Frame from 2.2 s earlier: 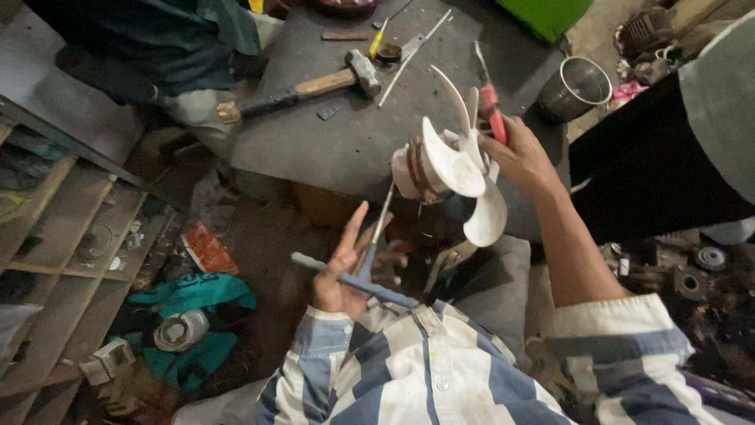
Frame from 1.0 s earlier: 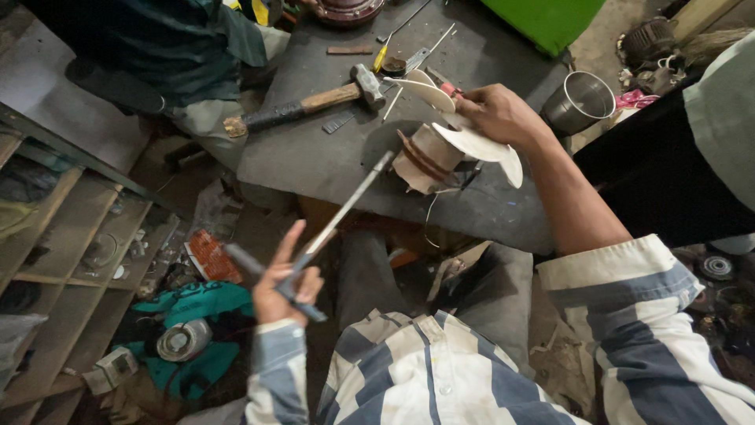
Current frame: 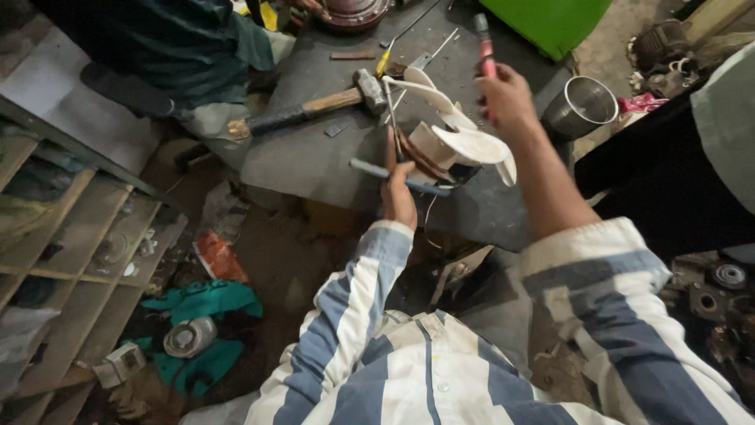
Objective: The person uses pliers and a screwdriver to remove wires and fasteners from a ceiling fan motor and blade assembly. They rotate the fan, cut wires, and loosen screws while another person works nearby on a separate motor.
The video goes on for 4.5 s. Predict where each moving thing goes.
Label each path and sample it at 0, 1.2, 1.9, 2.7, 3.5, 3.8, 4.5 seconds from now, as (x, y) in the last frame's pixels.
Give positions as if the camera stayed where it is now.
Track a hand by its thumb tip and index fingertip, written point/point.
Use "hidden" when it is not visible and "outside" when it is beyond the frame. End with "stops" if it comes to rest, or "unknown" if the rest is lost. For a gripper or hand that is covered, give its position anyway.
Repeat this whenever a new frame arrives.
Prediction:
fan motor with white blades: (439, 142) (451, 130) stops
T-handle socket wrench: (395, 137) (404, 113) (400, 125) (401, 111) (403, 109) stops
red-handled pliers: (487, 61) (530, 203) (536, 143) (539, 162) (488, 180) (477, 173) (476, 174)
left hand: (410, 167)/(393, 129) (394, 132)/(392, 106) (395, 141)/(382, 114) (415, 153)/(393, 120) (417, 154)/(388, 116) stops
right hand: (478, 85)/(485, 71) (540, 244)/(534, 223) (510, 170)/(524, 162) (506, 187)/(527, 165) (503, 233)/(500, 199) (489, 217)/(493, 189) (490, 216)/(491, 184)

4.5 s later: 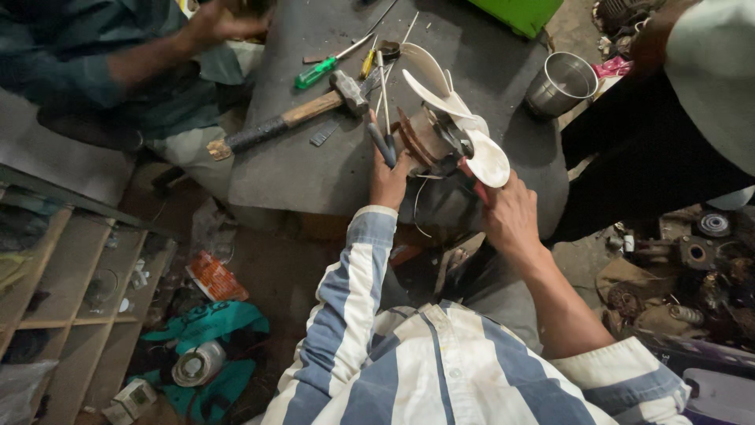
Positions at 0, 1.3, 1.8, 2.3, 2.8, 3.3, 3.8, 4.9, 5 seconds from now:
T-handle socket wrench: (386, 104) (385, 112) (328, 224) (331, 226) (336, 222) (340, 220) (343, 216) (352, 227) (352, 228)
red-handled pliers: (467, 165) (474, 157) (474, 156) (476, 160) (475, 161) (480, 164) (479, 164) (452, 208) (464, 213)
left hand: (406, 154)/(370, 116) (398, 151)/(363, 116) (284, 263)/(305, 251) (278, 265)/(296, 258) (286, 260)/(299, 252) (264, 264)/(278, 242) (264, 249)/(284, 236) (288, 259)/(309, 250) (283, 263)/(304, 251)
right hand: (487, 205)/(484, 174) (496, 188)/(501, 184) (496, 194)/(495, 181) (496, 193)/(497, 179) (498, 198)/(501, 189) (497, 198)/(498, 186) (494, 189)/(494, 172) (478, 236)/(473, 218) (491, 242)/(481, 230)

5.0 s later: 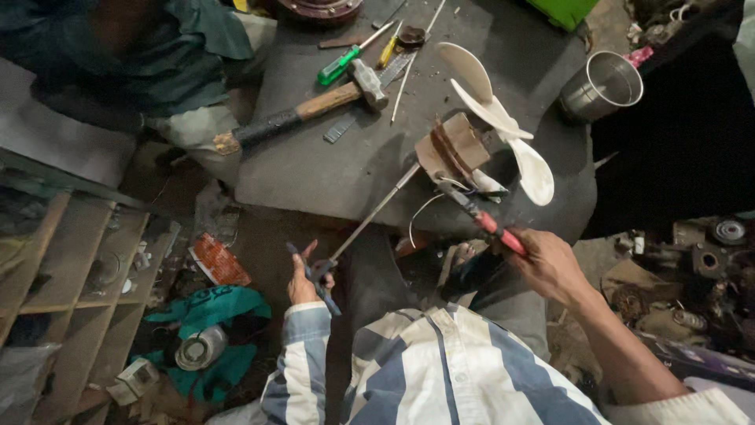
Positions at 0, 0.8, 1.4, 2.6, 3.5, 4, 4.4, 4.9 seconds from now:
fan motor with white blades: (465, 137) (508, 119) (518, 109) (522, 99) (522, 102) (525, 100) (519, 105) (520, 105)
T-handle socket wrench: (363, 224) (375, 215) (388, 209) (423, 211) (430, 218) (433, 213) (420, 217) (440, 232)
red-handled pliers: (485, 221) (555, 199) (551, 159) (559, 158) stops
left hand: (291, 257)/(313, 245) (270, 247)/(296, 222) (281, 249)/(303, 220) (344, 274)/(352, 235) (343, 277)/(361, 232) (333, 253)/(359, 224) (308, 234)/(345, 219) (365, 285)/(307, 241)
right hand: (512, 255)/(502, 241) (553, 248)/(543, 235) (550, 206)/(559, 201) (557, 206)/(549, 198) (545, 200)/(548, 200) (548, 196)/(544, 184) (553, 202)/(555, 194) (550, 199)/(553, 199)

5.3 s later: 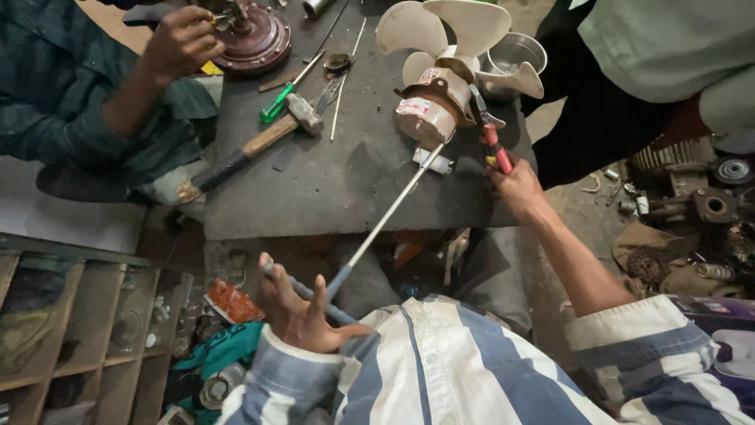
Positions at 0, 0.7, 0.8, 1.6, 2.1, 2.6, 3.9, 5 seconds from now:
fan motor with white blades: (441, 87) (436, 92) (439, 92) (415, 99) (444, 116) (441, 115) (419, 115) (404, 131)
T-handle socket wrench: (377, 227) (373, 221) (376, 223) (385, 245) (401, 248) (397, 246) (383, 249) (373, 253)
red-handled pliers: (490, 135) (485, 140) (488, 141) (471, 156) (496, 132) (507, 137) (479, 129) (458, 148)
left hand: (372, 335)/(320, 279) (346, 317)/(313, 261) (339, 299)/(319, 265) (364, 304)/(367, 276) (371, 305)/(372, 282) (369, 302)/(372, 281) (353, 305)/(359, 288) (362, 310)/(344, 307)
right hand: (488, 171)/(489, 169) (490, 175)/(490, 166) (490, 174)/(493, 169) (475, 192)/(470, 167) (512, 170)/(512, 168) (520, 164)/(518, 149) (503, 151)/(494, 138) (486, 169)/(476, 149)

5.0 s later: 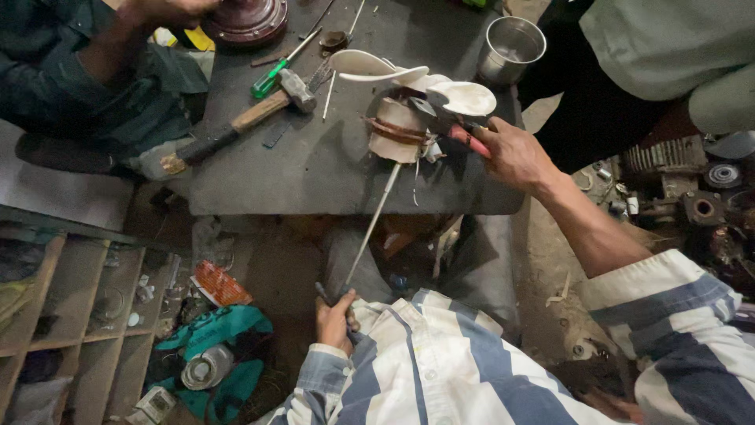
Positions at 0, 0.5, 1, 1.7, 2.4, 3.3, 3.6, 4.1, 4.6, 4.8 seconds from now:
fan motor with white blades: (403, 113) (400, 113) (398, 111) (402, 114) (386, 114) (363, 104) (362, 102) (372, 97) (381, 96) (382, 93)
T-handle socket wrench: (367, 236) (367, 234) (367, 232) (357, 233) (350, 239) (361, 236) (367, 237) (396, 235) (436, 219) (446, 213)
red-handled pliers: (457, 132) (453, 132) (452, 134) (454, 139) (490, 163) (486, 154) stops
left hand: (353, 292)/(336, 289) (364, 295)/(348, 302) (362, 297)/(346, 290) (342, 296)/(330, 287) (344, 319)/(344, 314) (356, 267)/(353, 268) (359, 136)/(324, 61) (395, 126)/(340, 66) (366, 77)/(342, 72) (373, 66)/(341, 65)
right hand: (483, 153)/(474, 132) (480, 155)/(471, 135) (479, 163)/(471, 140) (470, 168)/(469, 154) (465, 190)/(464, 157) (391, 323)/(373, 300) (393, 327)/(376, 311) (420, 321)/(417, 309) (464, 298)/(464, 296) (478, 290)/(480, 284)

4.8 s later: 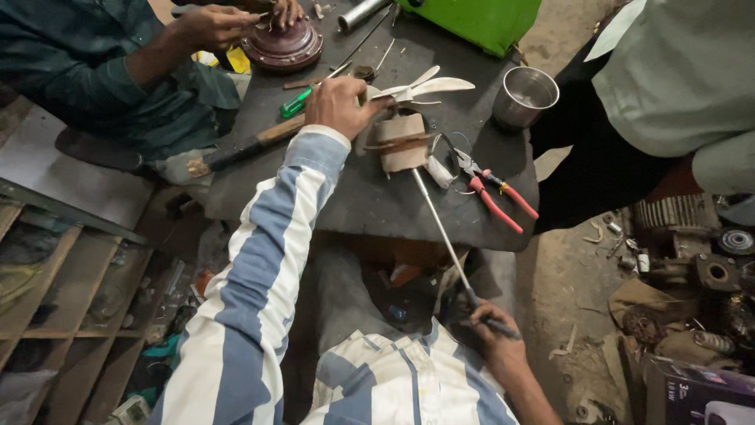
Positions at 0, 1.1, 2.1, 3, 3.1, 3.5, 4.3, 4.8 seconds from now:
fan motor with white blades: (399, 128) (414, 131) (411, 138) (388, 120) (388, 117) (384, 106) (384, 102) (383, 99)
T-handle socket wrench: (449, 246) (458, 252) (475, 253) (470, 243) (461, 247) (472, 247) (503, 221) (483, 231)
left hand: (390, 103)/(362, 99) (440, 110)/(431, 68) (416, 181)/(419, 108) (415, 159)/(393, 69) (415, 154)/(391, 62) (420, 140)/(378, 57) (412, 135)/(372, 55) (409, 128)/(371, 46)
right hand: (475, 326)/(477, 320) (487, 318)/(469, 291) (509, 321)/(513, 318) (502, 313)/(521, 289) (501, 320)/(510, 302) (516, 309)/(524, 299) (558, 287)/(571, 287) (542, 290)/(558, 287)

